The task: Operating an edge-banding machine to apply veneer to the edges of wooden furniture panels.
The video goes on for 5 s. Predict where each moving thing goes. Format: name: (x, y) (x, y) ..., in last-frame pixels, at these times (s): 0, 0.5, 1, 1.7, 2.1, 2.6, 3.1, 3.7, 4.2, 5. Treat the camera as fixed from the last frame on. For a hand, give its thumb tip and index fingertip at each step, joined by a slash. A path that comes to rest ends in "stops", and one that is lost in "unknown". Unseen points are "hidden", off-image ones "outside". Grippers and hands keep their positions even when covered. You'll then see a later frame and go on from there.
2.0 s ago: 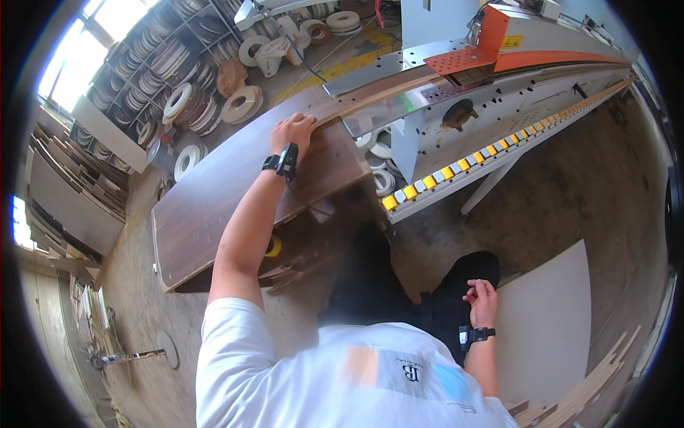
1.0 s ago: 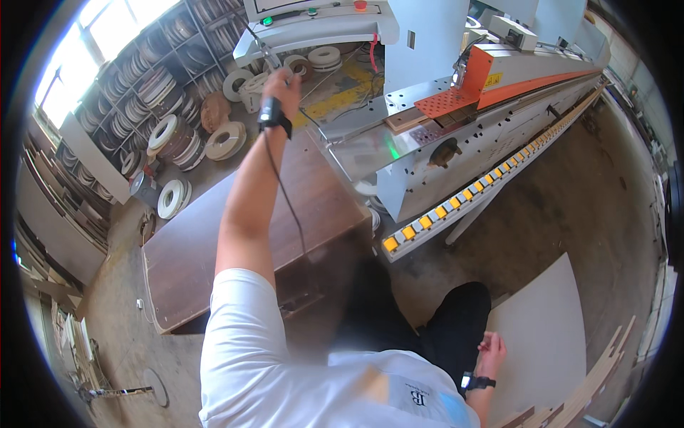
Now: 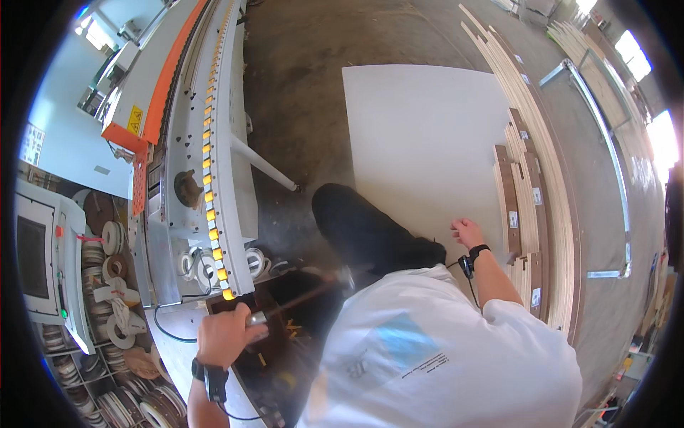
air blow gun with long nozzle: (256, 318) (275, 282) (313, 300) (219, 423) (219, 400) (90, 347) (59, 325) (70, 336) (78, 358) hidden
left hand: (258, 325)/(239, 314) (272, 294)/(254, 290) (298, 308)/(279, 304) outside (228, 402)/(211, 398) (100, 332)/(95, 336) (70, 312)/(70, 321) (76, 324)/(77, 331) (90, 343)/(85, 352) unknown
right hand: (453, 217)/(452, 222) (452, 225)/(451, 228) (455, 207)/(452, 209) (424, 198)/(423, 201) (413, 198)/(413, 201) (430, 203)/(431, 207) (437, 222)/(439, 218) (425, 216)/(428, 214) (420, 217)/(422, 216) (416, 205)/(420, 206)

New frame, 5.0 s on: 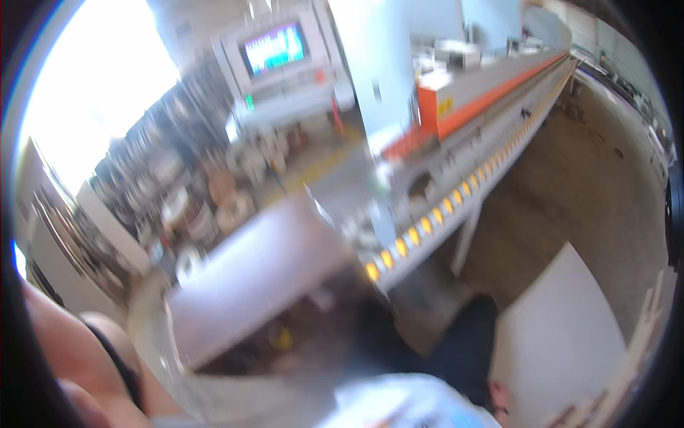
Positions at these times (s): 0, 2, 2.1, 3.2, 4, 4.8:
thin stack of brown wooden strips: hidden outside outside (537, 348) (533, 354) (533, 354)
left hand: (139, 261)/(136, 236) (448, 332)/(465, 312) (445, 335)/(461, 317) (440, 352)/(445, 346) (404, 331)/(406, 328) (401, 333)/(402, 329)
right hand: (493, 385)/(492, 388) outside outside (509, 369)/(523, 373) outside outside

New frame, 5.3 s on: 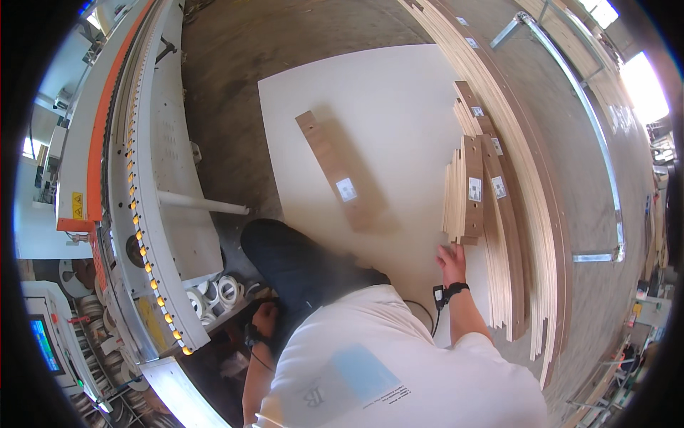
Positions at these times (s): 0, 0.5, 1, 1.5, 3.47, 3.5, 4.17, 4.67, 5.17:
tall stack of short wooden strips: (465, 193) (459, 184) (456, 180) (365, 130) (356, 127) stops
brown wooden strip with label: hidden hidden hidden hidden (315, 150) (318, 148) (240, 214) (226, 258) (254, 232)
left hand: (275, 306)/(272, 301) (276, 307)/(273, 303) (278, 307)/(274, 302) (279, 310)/(275, 306) (272, 307)/(270, 303) (272, 307)/(270, 303) (248, 285)/(213, 270) (225, 274)/(177, 253) (240, 291)/(212, 274)
right hand: (441, 247)/(448, 239) (487, 219)/(479, 216) (466, 197)/(459, 195) (384, 140)/(383, 141) (318, 181)/(333, 173) (319, 181)/(334, 173) (242, 250)/(245, 239) (240, 286)/(233, 277) (245, 271)/(242, 259)

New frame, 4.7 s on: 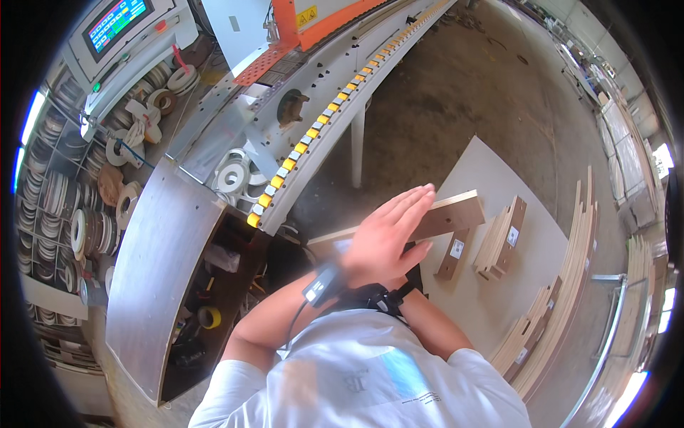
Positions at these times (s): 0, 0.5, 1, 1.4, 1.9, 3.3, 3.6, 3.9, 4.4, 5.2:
brown wooden strip with label: (411, 224) (430, 229) (406, 217) (354, 194) (234, 124) (222, 115) stops
left hand: (424, 238)/(432, 190) (368, 245)/(366, 210) (350, 251)/(347, 231) (303, 225)/(296, 207) (207, 162)/(201, 153) (198, 155)/(194, 149) (196, 155)/(193, 149) (199, 155)/(197, 150) (194, 152)/(191, 148) (194, 153)/(190, 150)
right hand: (366, 240)/(364, 228) (382, 238)/(387, 228) (388, 221)/(388, 217) (366, 246)/(365, 237) (379, 245)/(377, 242) (383, 240)/(384, 232) (381, 241)/(383, 233) (386, 242)/(387, 237) (448, 235)/(463, 230) (445, 247)/(463, 242)

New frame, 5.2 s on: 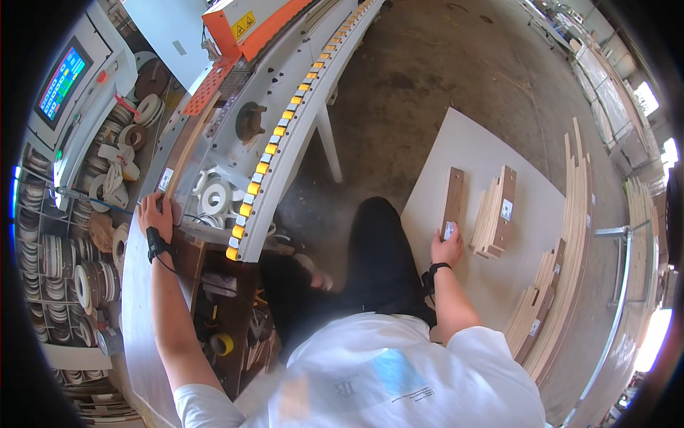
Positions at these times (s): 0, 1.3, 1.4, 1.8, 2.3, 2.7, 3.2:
brown wooden strip with label: (453, 205) (454, 203) (453, 202) (461, 199) (473, 189) (450, 205) (445, 204)
right hand: (437, 230)/(455, 222) (441, 226)/(458, 218) (439, 227)/(456, 217) (438, 228)/(458, 219) (453, 216)/(474, 209) (438, 233)/(455, 219) (439, 236)/(455, 226)

